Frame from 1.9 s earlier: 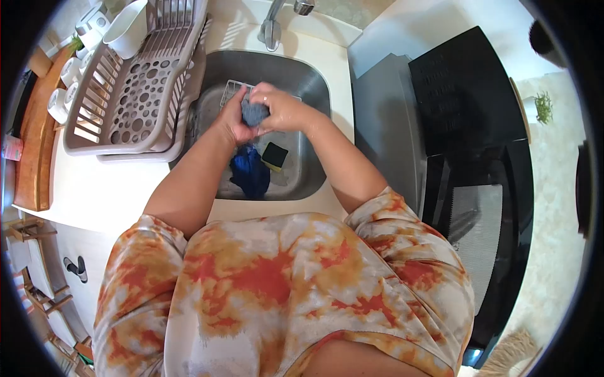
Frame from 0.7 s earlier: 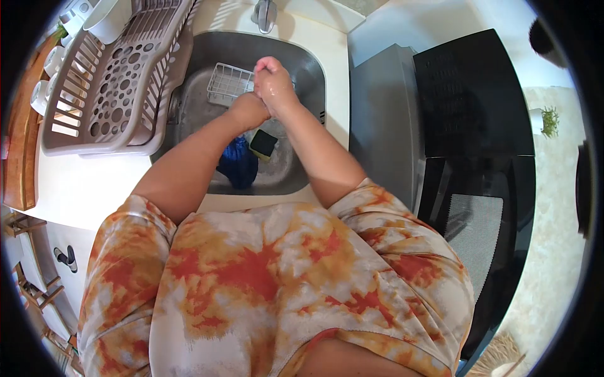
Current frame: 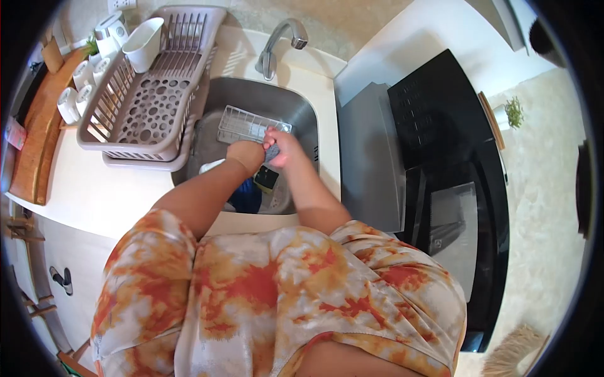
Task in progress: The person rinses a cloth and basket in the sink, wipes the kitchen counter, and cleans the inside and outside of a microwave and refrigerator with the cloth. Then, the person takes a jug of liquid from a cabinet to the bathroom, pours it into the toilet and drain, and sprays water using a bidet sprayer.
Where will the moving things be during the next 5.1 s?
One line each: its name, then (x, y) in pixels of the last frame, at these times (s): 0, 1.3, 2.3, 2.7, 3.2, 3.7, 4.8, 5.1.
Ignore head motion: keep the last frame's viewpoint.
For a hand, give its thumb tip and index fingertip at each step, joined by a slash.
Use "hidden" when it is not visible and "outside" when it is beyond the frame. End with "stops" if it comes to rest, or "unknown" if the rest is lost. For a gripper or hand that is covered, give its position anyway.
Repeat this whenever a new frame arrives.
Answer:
gray cloth: (271, 153) (277, 124) (224, 56) (251, 56) (283, 70) (285, 75) (282, 67) (320, 81)
left hand: (259, 155)/(256, 156) (203, 191)/(208, 180) (209, 191)/(214, 182) (179, 189)/(187, 188) (153, 162)/(162, 164) stops
right hand: (265, 129)/(269, 128) (287, 102)/(301, 99) (212, 67)/(219, 62) (239, 59)/(247, 58) (281, 73)/(280, 73) (277, 69)/(276, 70) (279, 54)/(279, 50) (332, 72)/(335, 70)

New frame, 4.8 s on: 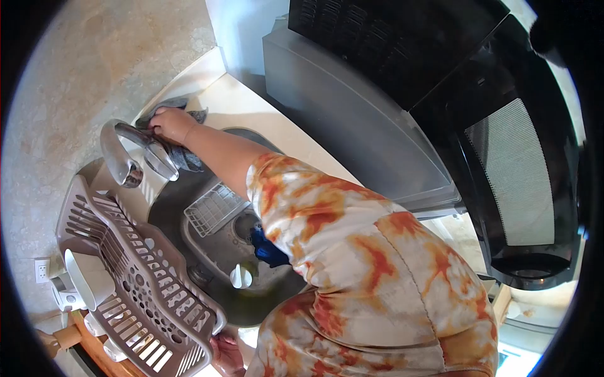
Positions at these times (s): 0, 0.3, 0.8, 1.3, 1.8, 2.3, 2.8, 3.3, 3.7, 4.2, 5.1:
gray cloth: (175, 130) (217, 90) (190, 116) (171, 110) (204, 77) (188, 106) (215, 94) (347, 209) (349, 316) (223, 369) outside
left hand: (207, 336)/(212, 329) (209, 336)/(211, 327) (210, 336)/(212, 327) (207, 335)/(211, 327) (206, 336)/(211, 329) (208, 335)/(211, 330) (208, 334)/(214, 330) (208, 332)/(212, 325) outside/(236, 364) outside (226, 360)/(224, 353)
right hand: (157, 125)/(152, 122) (218, 70)/(218, 63) (174, 117)/(172, 112) (156, 117)/(154, 111) (202, 69)/(198, 61) (177, 132)/(172, 130) (211, 104)/(203, 99) (343, 196)/(334, 182) (328, 291)/(329, 285) (223, 361)/(217, 357) (232, 176)/(221, 166)

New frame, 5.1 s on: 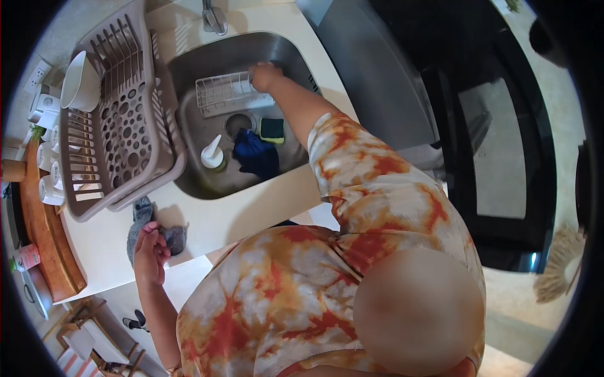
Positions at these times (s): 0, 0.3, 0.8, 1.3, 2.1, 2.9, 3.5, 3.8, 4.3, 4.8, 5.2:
white wire basket: (232, 93) (236, 92) (253, 101) (250, 79) (252, 75) (258, 80) (235, 63) (251, 64) (281, 22) (271, 7) (275, 7)
left hand: (153, 228)/(156, 221) (230, 165)/(208, 134) (242, 105)/(222, 95) (243, 82)/(216, 62) (244, 78)/(218, 59) (242, 76)/(228, 56) (246, 99)/(220, 59) (258, 95)/(247, 51) (258, 78)/(212, 48) (225, 163)/(200, 130) (223, 159)/(210, 139)
right hand: (256, 71)/(250, 62) (258, 70)/(254, 68) (243, 22)/(237, 13) (219, 21)/(206, 16) (214, 37)/(211, 41) (243, 28)/(215, 26) (258, 70)/(244, 46) (274, 67)/(260, 49) (305, 1)/outside outside outside

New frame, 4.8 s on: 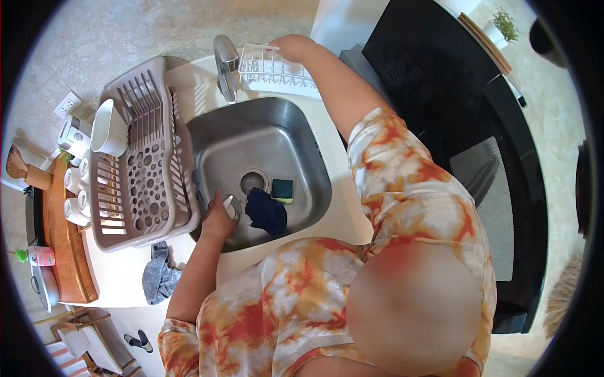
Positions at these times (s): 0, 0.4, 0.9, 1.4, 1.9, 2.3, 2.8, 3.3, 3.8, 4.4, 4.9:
gray cloth: (159, 275) (159, 275) (159, 275) (159, 275) (159, 275) (159, 275) (183, 286) (170, 263) (167, 253) (343, 349) (356, 334)
green soap pump bottle: (229, 209) (229, 209) (237, 188) (277, 36) (264, 54) stops
white cabinet door: hidden hidden hidden hidden hidden hidden (362, 323) (355, 305) (333, 310) (302, 305) (281, 252)
left hand: (236, 221)/(215, 188) (234, 216)/(224, 196) (243, 196)/(227, 170) (243, 225)/(231, 202) (226, 229)/(221, 215) (229, 229)/(225, 213) (175, 271)/(171, 257) (166, 268)/(151, 257) (163, 255)/(152, 245) (331, 339)/(328, 337) (351, 326)/(352, 315)
right hand: (280, 48)/(267, 49) (262, 63)/(258, 53) (243, 207)/(228, 181) (265, 44)/(279, 25) (256, 62)/(264, 47) (273, 138)/(244, 147) (334, 285)/(334, 272) (378, 326)/(397, 315) (345, 359)/(357, 346) (402, 358)/(405, 341) (412, 313)/(410, 300)

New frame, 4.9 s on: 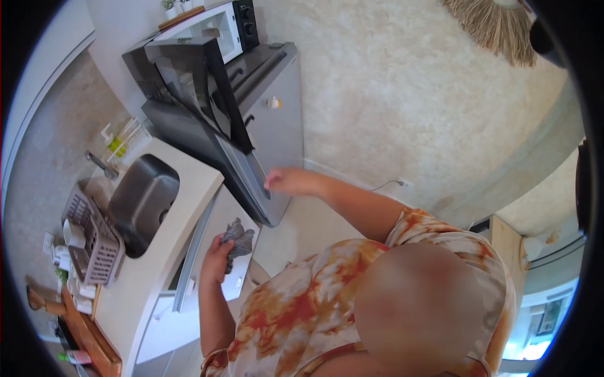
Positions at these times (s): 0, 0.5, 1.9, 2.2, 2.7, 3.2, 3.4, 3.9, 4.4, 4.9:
gray cloth: (237, 241) (285, 176) (287, 172) (301, 168) (311, 122) (203, 53) (189, 64) (175, 68) (158, 70) (176, 83)
gray refrigerator door: (274, 132) (274, 132) (347, 119) (311, 53) stops
black microwave door: (198, 90) (198, 90) (198, 90) (198, 90) (198, 90) (209, 106) (197, 118) (179, 110) (174, 120) (186, 94)
left hand: (230, 239)/(231, 231) (271, 184)/(284, 166) (284, 165)/(281, 159) (292, 158)/(292, 161) (257, 163)/(253, 169) (219, 107)/(190, 107) (204, 131)/(183, 135) (203, 146)/(177, 155) (202, 147)/(170, 180) (208, 124)/(185, 138)
right hand: (266, 186)/(269, 182) (297, 166)/(297, 170) (391, 135)/(389, 135) (328, 146)/(320, 145) (322, 95)/(296, 109) (222, 40)/(205, 49) (189, 38)/(178, 50) (181, 43)/(181, 53) (157, 89)/(156, 52) (173, 77)/(160, 66)

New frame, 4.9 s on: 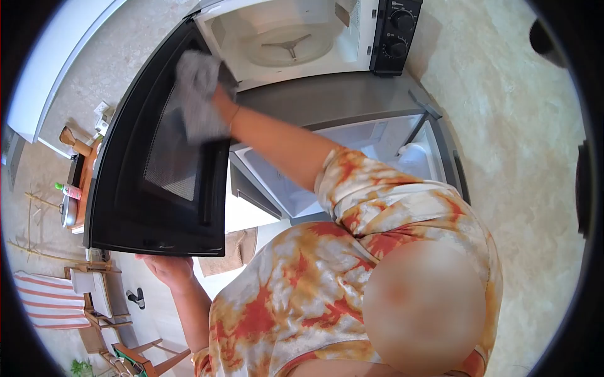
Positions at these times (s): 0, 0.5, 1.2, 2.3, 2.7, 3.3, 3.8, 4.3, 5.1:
gray cloth: (200, 96) (235, 170) (219, 214) (216, 175) (216, 60) (232, 60) (229, 68) (318, 14) (253, 26)
black microwave door: (168, 151) (170, 145) (168, 150) (173, 136) (184, 137) (177, 144) (174, 152) (177, 158) (180, 159)
left hand: (132, 250)/(140, 215) (136, 252)/(147, 216) (137, 245)/(137, 223) (132, 247)/(140, 223) (174, 233)/(148, 231) (178, 237)/(155, 240) (183, 237)/(164, 241) (179, 246)/(164, 249) (177, 241)/(166, 242)
right hand: (179, 100)/(172, 74) (223, 191)/(213, 178) (211, 230)/(217, 228) (205, 195)/(209, 192) (228, 24)/(213, 30) (215, 21)/(204, 30) (214, 38)/(210, 37) outside (248, 36)/(253, 32)

